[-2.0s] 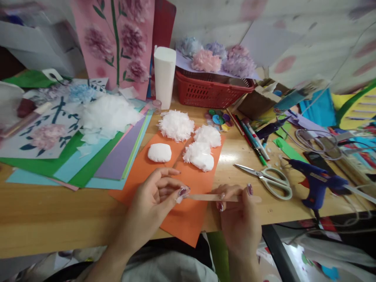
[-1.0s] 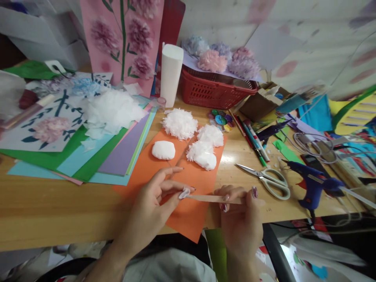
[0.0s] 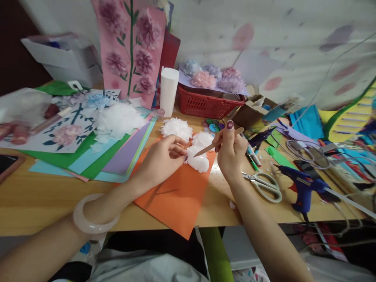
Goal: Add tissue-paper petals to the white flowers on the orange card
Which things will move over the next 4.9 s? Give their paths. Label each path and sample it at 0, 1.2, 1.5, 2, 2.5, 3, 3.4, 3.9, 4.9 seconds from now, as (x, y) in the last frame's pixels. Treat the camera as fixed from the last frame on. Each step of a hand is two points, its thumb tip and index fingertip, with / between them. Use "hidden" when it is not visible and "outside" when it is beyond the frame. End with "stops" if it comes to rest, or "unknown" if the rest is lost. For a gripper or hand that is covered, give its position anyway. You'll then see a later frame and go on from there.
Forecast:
wooden craft stick: (216, 144) (205, 151) (191, 151) (233, 157) (221, 167) (230, 177) (221, 189) (218, 192) (216, 191)
small white tissue-paper piece: hidden hidden hidden hidden hidden (142, 147) (182, 185) (184, 188) (182, 189)
left hand: (185, 157)/(188, 147) (175, 182)/(182, 182) (167, 192)/(178, 190) (165, 187)/(177, 189) (115, 129)/(115, 128) (139, 143)/(130, 146) (189, 183)/(178, 171) (186, 182)/(182, 174) (185, 185)/(180, 173)
right hand: (230, 121)/(214, 146) (203, 139)/(197, 156) (183, 133)/(189, 148) (239, 139)/(218, 157) (222, 164)/(213, 166) (238, 171)/(221, 178) (239, 179)/(222, 190) (234, 178)/(221, 193) (232, 178)/(219, 193)

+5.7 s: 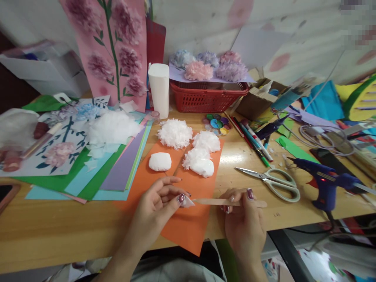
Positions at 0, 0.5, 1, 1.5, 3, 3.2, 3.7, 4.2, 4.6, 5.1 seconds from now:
wooden craft stick: (228, 203) (225, 203) (227, 203) (229, 155) (213, 155) (213, 156) (224, 151) (228, 176) (230, 195) (225, 195)
small white tissue-paper piece: (187, 202) (187, 202) (185, 199) (192, 169) (189, 163) (189, 163) hidden hidden hidden hidden
left hand: (184, 195)/(179, 182) (185, 196)/(179, 183) (184, 196)/(176, 181) (191, 173)/(186, 158) (187, 160)/(186, 150) (185, 160)/(186, 150) (171, 195)/(178, 197) (112, 179)/(120, 186) (105, 141)/(101, 126) (124, 157)/(116, 146)
right hand: (245, 189)/(231, 204) (244, 190)/(229, 205) (249, 191)/(230, 202) (242, 135)/(222, 154) (220, 140)/(206, 157) (220, 139)/(208, 155) (236, 132)/(221, 153) unknown

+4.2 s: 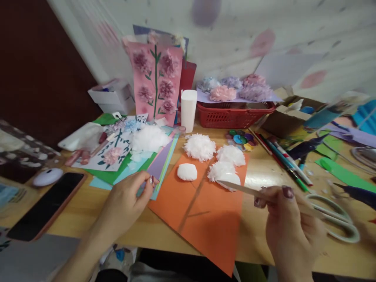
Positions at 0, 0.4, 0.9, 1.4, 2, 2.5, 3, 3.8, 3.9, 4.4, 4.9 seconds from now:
wooden craft stick: (254, 191) (257, 213) (251, 211) (248, 214) (248, 216) (246, 216) (246, 218) (279, 201) (265, 182) (241, 167) (249, 170)
small white tissue-paper piece: hidden hidden (163, 161) (212, 206) (210, 210) (207, 209) (206, 214) (207, 196) (208, 186) (214, 173) (215, 172)
left hand: (151, 179)/(155, 185) (145, 148)/(143, 137) (160, 162)/(155, 153) (195, 209)/(211, 209) (203, 214)/(206, 219) (202, 207)/(197, 204) (204, 207)/(200, 198) (207, 198)/(202, 185) (208, 189)/(203, 177) (210, 177)/(209, 169) (209, 175)/(211, 167)

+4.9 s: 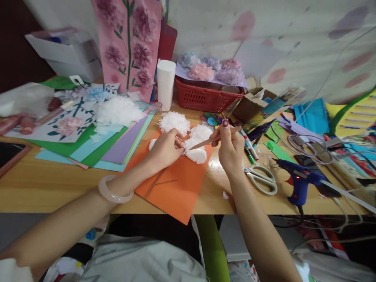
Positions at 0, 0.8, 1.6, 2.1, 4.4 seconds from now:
wooden craft stick: (213, 140) (191, 138) (221, 171) (211, 179) (272, 173)
left hand: (181, 149)/(183, 142) (165, 187)/(173, 183) (175, 175)/(177, 161) (177, 177)/(179, 162) unknown
right hand: (223, 120)/(210, 140) (190, 116)/(193, 134) (244, 152)/(225, 171) (231, 162)/(219, 180) (296, 185)/(268, 168)

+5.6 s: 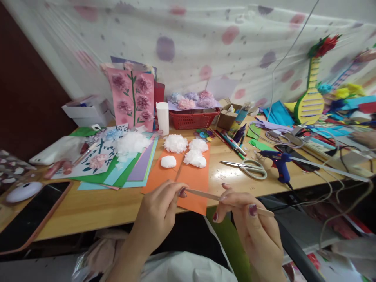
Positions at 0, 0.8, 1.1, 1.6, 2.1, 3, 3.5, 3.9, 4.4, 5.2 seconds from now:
wooden craft stick: (226, 201) (221, 205) (215, 205) (207, 210) (199, 225) (217, 169) (198, 177) (217, 164) (199, 172) (208, 170)
left hand: (177, 190)/(189, 189) (174, 186)/(186, 183) (181, 181)/(187, 184) (179, 184)/(182, 187) (204, 189)/(206, 208) (146, 175)/(160, 170) (162, 177)/(181, 173) (162, 179)/(184, 176) (164, 181)/(188, 182) (162, 183)/(156, 168)
right hand: (247, 205)/(222, 201) (238, 214)/(221, 231) (232, 214)/(221, 237) (219, 222)/(211, 242) (214, 241)/(205, 260) (207, 185)/(207, 189) (182, 189)/(183, 196) (199, 175)/(195, 176) (186, 190)/(181, 190) (206, 171)/(200, 175)

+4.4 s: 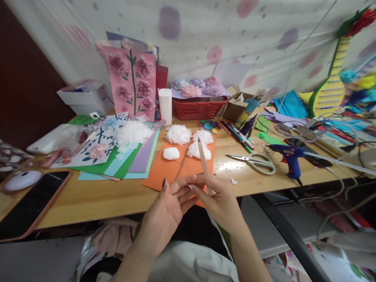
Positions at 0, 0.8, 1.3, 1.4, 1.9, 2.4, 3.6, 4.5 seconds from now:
wooden craft stick: (205, 166) (216, 164) (207, 171) (206, 170) (209, 172) (204, 172) (219, 168) (219, 167)
left hand: (167, 175)/(194, 176) (166, 178)/(159, 161) (187, 173)/(196, 172) (187, 173)/(195, 171) (189, 171)/(193, 170) (196, 170)/(199, 175) (201, 176)/(197, 180) (203, 185)/(200, 186)
right hand: (191, 185)/(185, 184) (214, 166)/(206, 170) (217, 168)/(200, 171) (219, 167)/(199, 169) (222, 166)/(198, 168) (218, 168)/(195, 176) (197, 181)/(195, 170) (199, 179)/(195, 173)

